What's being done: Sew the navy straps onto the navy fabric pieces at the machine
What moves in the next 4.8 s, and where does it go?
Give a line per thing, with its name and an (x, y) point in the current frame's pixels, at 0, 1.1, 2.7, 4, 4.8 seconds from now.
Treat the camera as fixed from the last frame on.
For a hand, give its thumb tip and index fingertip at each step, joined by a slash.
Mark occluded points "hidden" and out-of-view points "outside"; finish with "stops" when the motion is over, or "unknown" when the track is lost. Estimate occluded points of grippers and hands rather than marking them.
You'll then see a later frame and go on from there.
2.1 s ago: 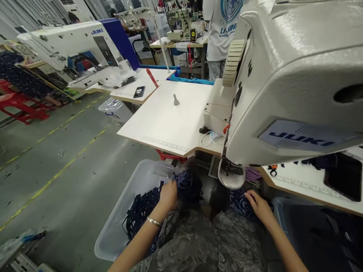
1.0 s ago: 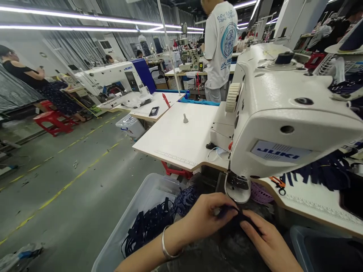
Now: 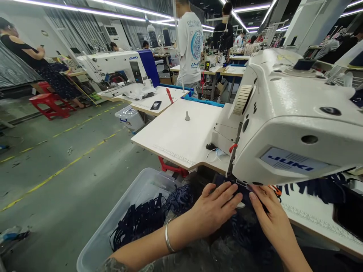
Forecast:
navy patterned fabric piece: (241, 215) (243, 221) (255, 225) (247, 223) (242, 214)
left hand: (234, 211)/(241, 197) (234, 208)/(239, 194) (221, 198)/(222, 195) (222, 208)/(237, 193) (218, 197)/(235, 190)
right hand: (252, 196)/(248, 185) (248, 189)/(242, 190) (293, 232)/(285, 224) (247, 186)/(251, 188) (276, 180)/(274, 184)

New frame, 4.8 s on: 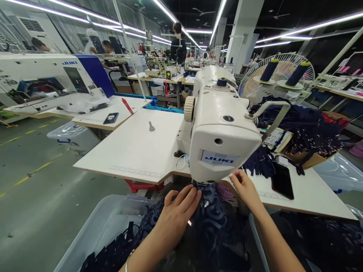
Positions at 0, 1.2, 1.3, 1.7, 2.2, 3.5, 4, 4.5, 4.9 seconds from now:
navy patterned fabric piece: (209, 215) (214, 220) (215, 220) (216, 225) (217, 223) (216, 214) stops
left hand: (186, 206)/(201, 193) (206, 213)/(207, 207) (203, 216)/(209, 208) (206, 217)/(213, 207) (202, 219)/(211, 205) (209, 213)/(211, 196) (210, 210)/(210, 194) (210, 209)/(210, 194) (211, 210)/(207, 194)
right hand: (232, 173)/(232, 177) (215, 182)/(218, 183) (215, 184)/(219, 187) (212, 187)/(213, 186) (211, 186)/(215, 190) (208, 178)/(206, 172) (209, 179)/(205, 172) (206, 179)/(203, 171) (211, 177)/(208, 184)

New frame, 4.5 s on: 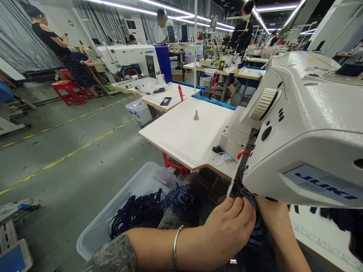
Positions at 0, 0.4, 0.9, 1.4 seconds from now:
right hand: (249, 187)/(246, 177) (255, 188)/(247, 192) (253, 189)/(250, 181) (252, 183)/(251, 177)

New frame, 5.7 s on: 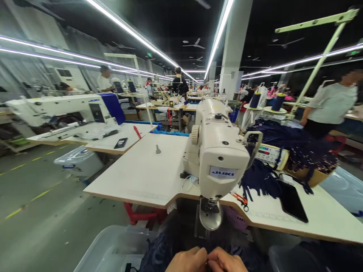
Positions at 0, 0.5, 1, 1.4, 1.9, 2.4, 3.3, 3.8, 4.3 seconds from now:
navy patterned fabric piece: hidden (210, 251) outside (218, 268) (221, 270) (224, 270) (220, 249) (227, 243) (224, 241)
navy strap with slider: hidden hidden (219, 256) (220, 239) (235, 245) (240, 259) (222, 206) (219, 205) (216, 205)

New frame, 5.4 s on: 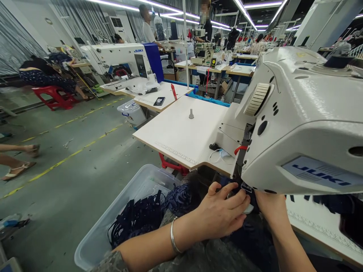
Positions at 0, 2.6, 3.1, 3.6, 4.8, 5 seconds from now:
navy patterned fabric piece: (252, 227) (237, 222) (243, 229) (240, 246) (250, 220) (251, 221)
left hand: (245, 213)/(249, 200) (233, 231)/(224, 223) (244, 249)/(229, 232) (248, 257)/(242, 234) (237, 204)/(247, 194) (238, 205)/(246, 194)

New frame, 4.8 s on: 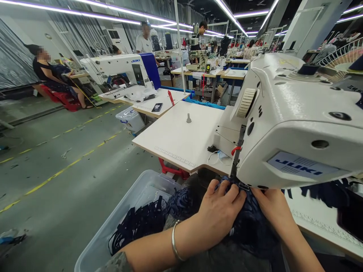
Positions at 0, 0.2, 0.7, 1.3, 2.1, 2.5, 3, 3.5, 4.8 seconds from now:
left hand: (236, 202)/(244, 192) (237, 204)/(244, 192) (238, 202)/(243, 191) (235, 201)/(240, 190) (234, 209)/(242, 196) (237, 213)/(245, 197) (239, 210)/(245, 195) stops
right hand: (251, 184)/(251, 192) (251, 184)/(251, 193) (250, 184)/(248, 184) (250, 183)/(247, 187) (253, 188)/(256, 192) (252, 188)/(257, 194) (252, 187)/(255, 195) (252, 186)/(256, 195) (249, 196)/(247, 198)

